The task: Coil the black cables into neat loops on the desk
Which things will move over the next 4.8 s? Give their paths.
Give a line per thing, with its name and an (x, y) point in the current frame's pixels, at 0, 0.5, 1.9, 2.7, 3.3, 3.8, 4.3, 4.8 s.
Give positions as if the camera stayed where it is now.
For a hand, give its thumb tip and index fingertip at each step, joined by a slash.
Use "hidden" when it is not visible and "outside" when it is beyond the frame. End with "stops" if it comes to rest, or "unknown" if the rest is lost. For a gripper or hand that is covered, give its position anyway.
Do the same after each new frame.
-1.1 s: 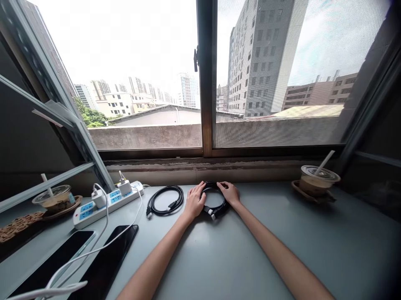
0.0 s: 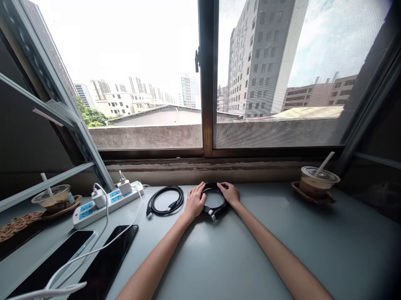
black cable: (165, 201) (165, 201) (165, 201) (163, 201) (162, 201) (159, 200) (198, 170) (158, 164)
left hand: (205, 193)/(206, 184) (215, 200)/(207, 186) (226, 200)/(219, 189) (183, 191)/(179, 188) (183, 193)/(180, 187) (181, 187)/(176, 182) (189, 160)/(182, 154) (191, 164)/(184, 156)
right hand: (218, 183)/(220, 186) (218, 183)/(220, 185) (229, 177)/(229, 179) (228, 179)/(228, 183) (228, 179)/(228, 184) (228, 179)/(227, 182) (222, 159)/(219, 174) (211, 155)/(208, 167)

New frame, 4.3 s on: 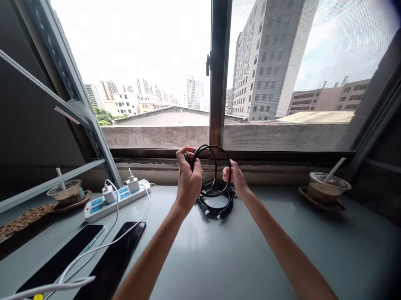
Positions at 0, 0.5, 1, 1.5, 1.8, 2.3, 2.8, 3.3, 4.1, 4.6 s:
black cable: (212, 169) (176, 161) (213, 152) (235, 160) (219, 172) (225, 157) (216, 150) (217, 149) (214, 149) (209, 152)
left hand: (200, 160)/(194, 153) (204, 163)/(198, 155) (229, 192)/(245, 188) (189, 152)/(192, 148) (197, 157)/(205, 176) (179, 147)/(185, 154) (171, 146)/(177, 149) (172, 147)/(180, 146) (174, 151)/(182, 142) (214, 184)/(219, 188)
right hand: (231, 160)/(227, 175) (224, 155)/(219, 167) (221, 150)/(220, 154) (270, 135)/(263, 134) (219, 163)/(224, 157) (254, 140)/(248, 167) (280, 133)/(260, 140) (263, 136)/(257, 149) (239, 139)/(229, 137) (204, 159)/(197, 160)

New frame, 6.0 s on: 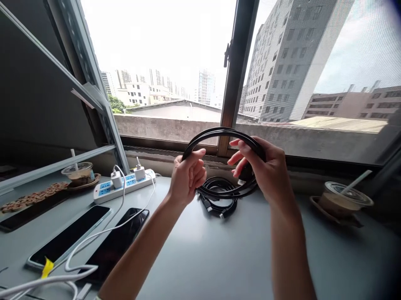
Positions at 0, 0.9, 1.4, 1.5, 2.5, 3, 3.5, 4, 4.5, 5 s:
black cable: (222, 160) (224, 157) (217, 169) (216, 168) (216, 163) (203, 167) (194, 168) (208, 188) (241, 164) (226, 185)
left hand: (207, 152)/(186, 178) (207, 158)/(196, 178) (195, 134)/(193, 162) (193, 134)/(190, 162) (184, 139)/(180, 170) (189, 135)/(175, 162) (182, 136)/(178, 152) (211, 151)/(201, 170) (231, 164)/(222, 175) (214, 184)/(214, 183)
right hand: (240, 144)/(232, 146) (243, 140)/(244, 122) (239, 142)/(238, 126) (230, 145)/(231, 125) (228, 157)/(225, 152) (219, 165)/(218, 131) (217, 161)/(211, 135) (213, 164)/(208, 151) (261, 142)/(257, 131) (238, 178)/(233, 168)

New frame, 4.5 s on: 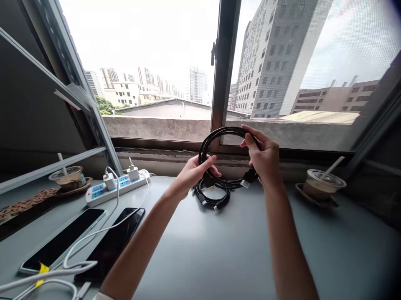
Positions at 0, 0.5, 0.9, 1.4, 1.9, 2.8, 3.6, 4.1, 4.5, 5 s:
black cable: (228, 157) (218, 178) (214, 188) (215, 188) (213, 187) (213, 187) (213, 187) (214, 186) (212, 186) (182, 184)
stack of coiled black cables: (212, 194) (212, 194) (212, 194) (212, 194) (212, 194) (212, 194) (212, 194) (214, 195) (212, 193) (180, 193)
left hand: (219, 157)/(212, 168) (206, 178)/(206, 177) (201, 183)/(199, 181) (204, 185)/(207, 174) (190, 176)/(193, 174) (189, 185)/(190, 186) (190, 184)/(190, 193) (213, 196)/(212, 194) (225, 209)/(217, 201) (197, 198)/(189, 195)
right hand: (245, 136)/(242, 126) (229, 171)/(225, 162) (222, 179)/(219, 174) (220, 177)/(220, 175) (234, 178)/(235, 180) (235, 188)/(239, 190) stops

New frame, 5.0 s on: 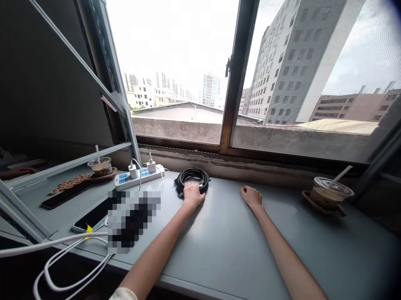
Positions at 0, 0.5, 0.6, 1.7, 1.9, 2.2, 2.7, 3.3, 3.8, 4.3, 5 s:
black cable: (192, 180) (176, 179) (175, 179) (173, 177) (172, 178) (172, 173) (163, 148) (193, 153) (188, 148) (196, 154) (219, 154)
stack of coiled black cables: (190, 185) (173, 185) (173, 183) (181, 171) stops
left hand: (204, 192)/(197, 189) (190, 188)/(181, 179) (190, 184)/(186, 180) (194, 178)/(190, 176) (194, 178)/(191, 176) (177, 158)/(177, 163) (185, 127)/(182, 141) (176, 123)/(181, 141) (152, 127)/(162, 147) (189, 131)/(188, 150) (232, 171)/(218, 177)
right hand: (241, 189)/(245, 193) (241, 189)/(245, 194) (241, 189)/(245, 194) (241, 187)/(243, 193) (241, 187)/(243, 193) (242, 188)/(244, 194) (234, 174)/(232, 185) (217, 154)/(213, 151) (243, 136)/(241, 143) (218, 140)/(210, 147) (211, 145)/(211, 140)

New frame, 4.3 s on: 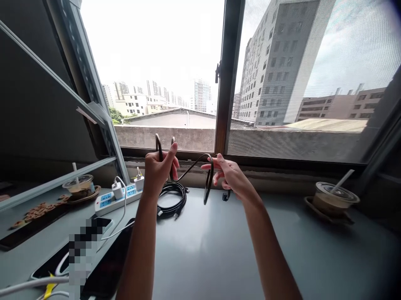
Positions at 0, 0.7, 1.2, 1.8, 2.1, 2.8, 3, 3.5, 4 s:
black cable: (190, 168) (215, 167) (220, 173) (210, 181) (200, 164) (205, 169) (206, 170) (210, 176) (217, 180)
left hand: (179, 146)/(178, 168) (232, 191)/(216, 198) (215, 178)/(207, 143) (206, 160)/(199, 174) (188, 152)/(176, 167) (182, 145)/(170, 170) (182, 145)/(171, 171) (195, 146)/(183, 172) (207, 153)/(210, 167)
right hand: (214, 153)/(205, 161) (206, 161)/(205, 153) (210, 164)/(212, 165) (207, 186)/(203, 189) (213, 161)/(211, 158) (222, 155)/(210, 158) (220, 161)/(209, 162) (225, 153)/(216, 140) (225, 153)/(219, 143)

